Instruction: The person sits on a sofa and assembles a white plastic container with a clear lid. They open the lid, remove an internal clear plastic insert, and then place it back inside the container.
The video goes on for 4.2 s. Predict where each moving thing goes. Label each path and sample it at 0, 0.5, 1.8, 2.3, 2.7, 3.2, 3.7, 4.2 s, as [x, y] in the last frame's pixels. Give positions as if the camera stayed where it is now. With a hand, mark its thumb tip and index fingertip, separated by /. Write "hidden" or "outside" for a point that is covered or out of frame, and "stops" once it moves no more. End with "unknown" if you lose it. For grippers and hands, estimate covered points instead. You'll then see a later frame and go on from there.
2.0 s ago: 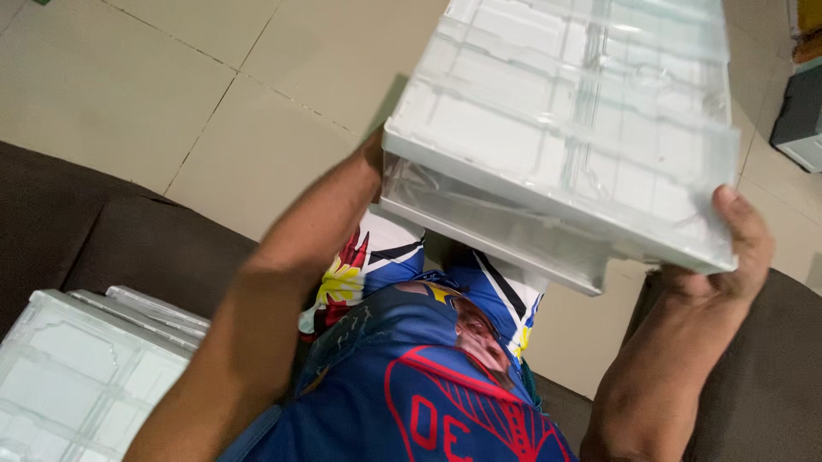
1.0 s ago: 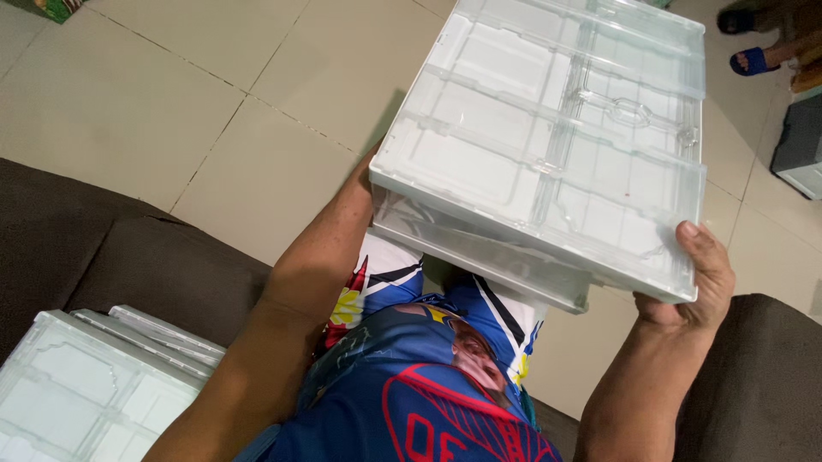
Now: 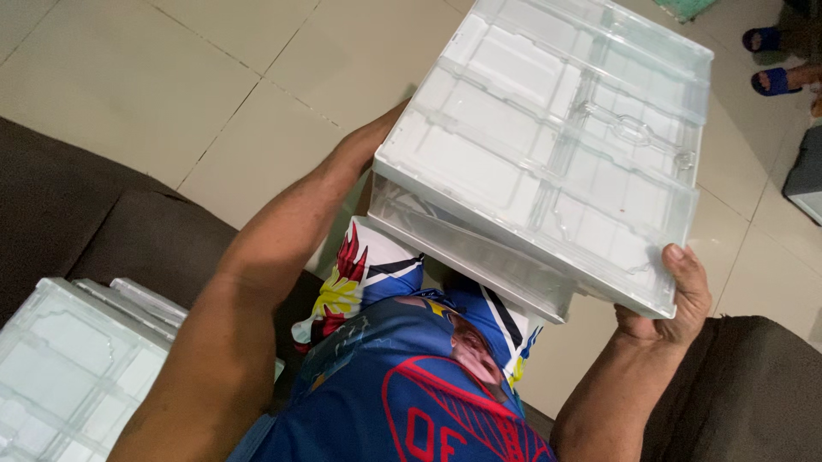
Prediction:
white foldable container with clear panels: [546, 154] [551, 151] [540, 147] [534, 149] [534, 152] [553, 184] [586, 223] [607, 260]
left hand: [437, 109]/[454, 103] [455, 135]/[452, 107] [418, 125]/[431, 115] [421, 118]/[438, 106] [421, 118]/[432, 85] [424, 37]/[433, 36] [467, 13]/[471, 27] [434, 79]/[438, 96]
right hand: [678, 248]/[651, 225] [674, 241]/[648, 213] [661, 237]/[639, 207] [660, 234]/[637, 206] [652, 238]/[632, 217] [674, 297]/[650, 258] [704, 311]/[650, 260] [598, 267]/[522, 236]

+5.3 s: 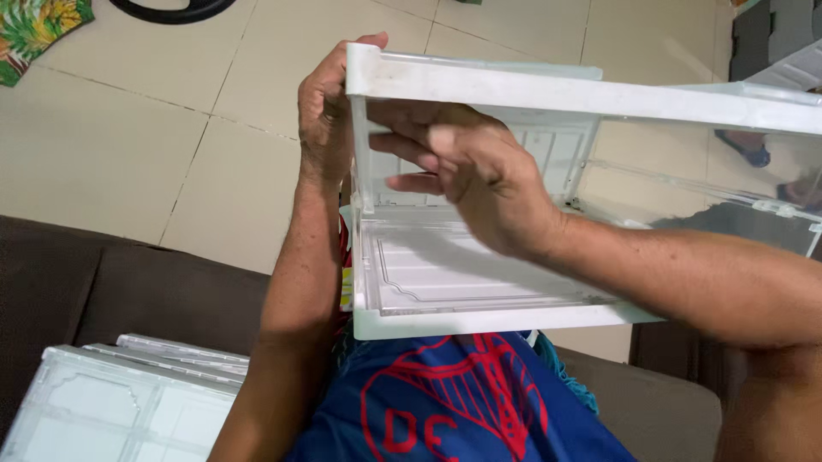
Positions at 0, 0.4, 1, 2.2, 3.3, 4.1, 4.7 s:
white foldable container with clear panels: [565, 193] [566, 191] [570, 187] [558, 233] [570, 234] [572, 240] [573, 248]
left hand: [331, 98]/[384, 57] [339, 94]/[385, 54] [344, 67]/[373, 73] [353, 101]/[369, 102] [361, 94]/[376, 94] [377, 91]/[397, 99] [377, 92]/[397, 100]
right hand: [433, 136]/[387, 116] [470, 163]/[429, 131] [472, 168]/[433, 132] [435, 160]/[406, 126] [497, 181]/[468, 137] [484, 187]/[480, 173] [471, 175]/[459, 166]

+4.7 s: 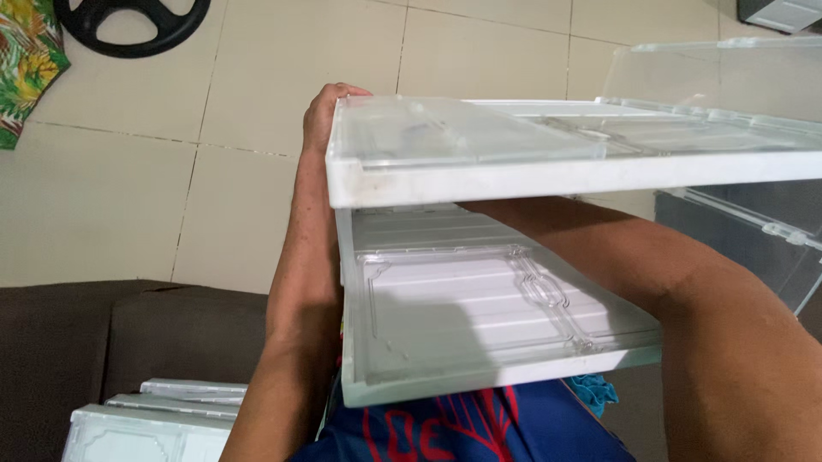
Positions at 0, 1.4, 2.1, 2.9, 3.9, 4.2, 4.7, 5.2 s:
white foldable container with clear panels: [559, 231] [543, 227] [548, 229] [534, 233] [519, 232] [515, 229] [512, 224] [532, 214]
left hand: [341, 90]/[365, 95] [356, 108]/[352, 99] [335, 91]/[359, 101] [316, 88]/[336, 100] [328, 170]/[337, 160] [319, 168]/[329, 156] [307, 164]/[320, 151] [307, 143]/[325, 130]
right hand: [447, 167]/[434, 158] [513, 152]/[503, 147] [438, 164]/[436, 148] [415, 159]/[390, 143] [411, 187]/[355, 169] [407, 183]/[352, 167] [389, 173]/[343, 165] [446, 167]/[388, 154]

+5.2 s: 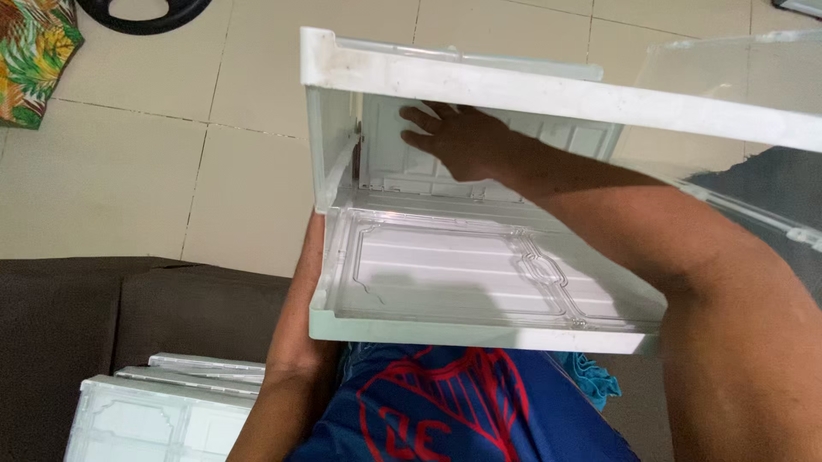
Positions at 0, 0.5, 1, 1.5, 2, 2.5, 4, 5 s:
white foldable container with clear panels: [552, 195] [558, 218] [571, 217] [540, 194] [553, 163] [550, 144] [451, 141] [461, 149]
left hand: [321, 119]/[340, 107] [240, 140]/[290, 43] [352, 193]/[353, 48] [342, 114]/[318, 7] [272, 64]/outside [268, 65]/outside [675, 299]/[696, 258] [684, 294]/[684, 272]
right hand: [462, 145]/[402, 131] [466, 154]/[421, 126] [470, 177]/[420, 147] [807, 333]/[799, 240] outside outside [618, 132]/[603, 127] [590, 165]/[584, 150]

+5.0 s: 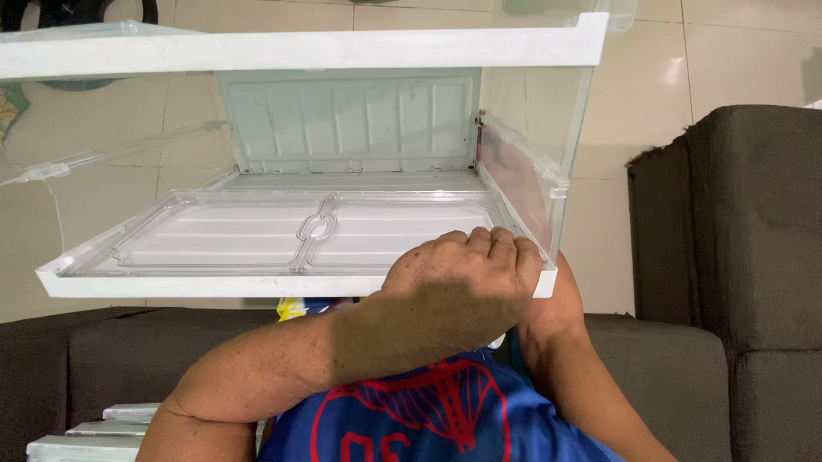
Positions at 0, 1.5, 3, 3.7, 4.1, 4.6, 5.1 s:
white foldable container with clear panels: [321, 154] [319, 169] [315, 189] [319, 187] [326, 189] [330, 188] [342, 188]
left hand: [506, 269]/[501, 247] [442, 173]/[444, 180] [456, 108]/[461, 91] [470, 125]/[461, 115] [471, 84]/[467, 99] unknown
right hand: [479, 155]/[477, 142] [482, 135]/[480, 107] [478, 145]/[474, 129] [489, 123]/[480, 113] [489, 121]/[480, 110] [472, 133]/[465, 109] [516, 313]/[512, 311]

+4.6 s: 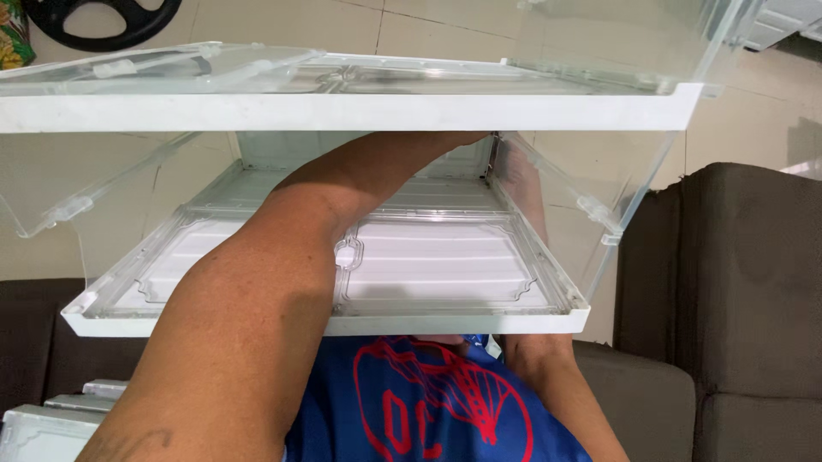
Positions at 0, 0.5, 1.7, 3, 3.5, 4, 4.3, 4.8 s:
white foldable container with clear panels: [353, 186] [357, 187] [371, 189] [371, 194] stops
right hand: [498, 151]/[492, 128] [513, 325]/[509, 324] [551, 306]/[533, 299] [525, 342]/[519, 323] [515, 159]/[509, 144] [506, 159]/[498, 147] [509, 156]/[497, 162] [500, 165]/[496, 154]

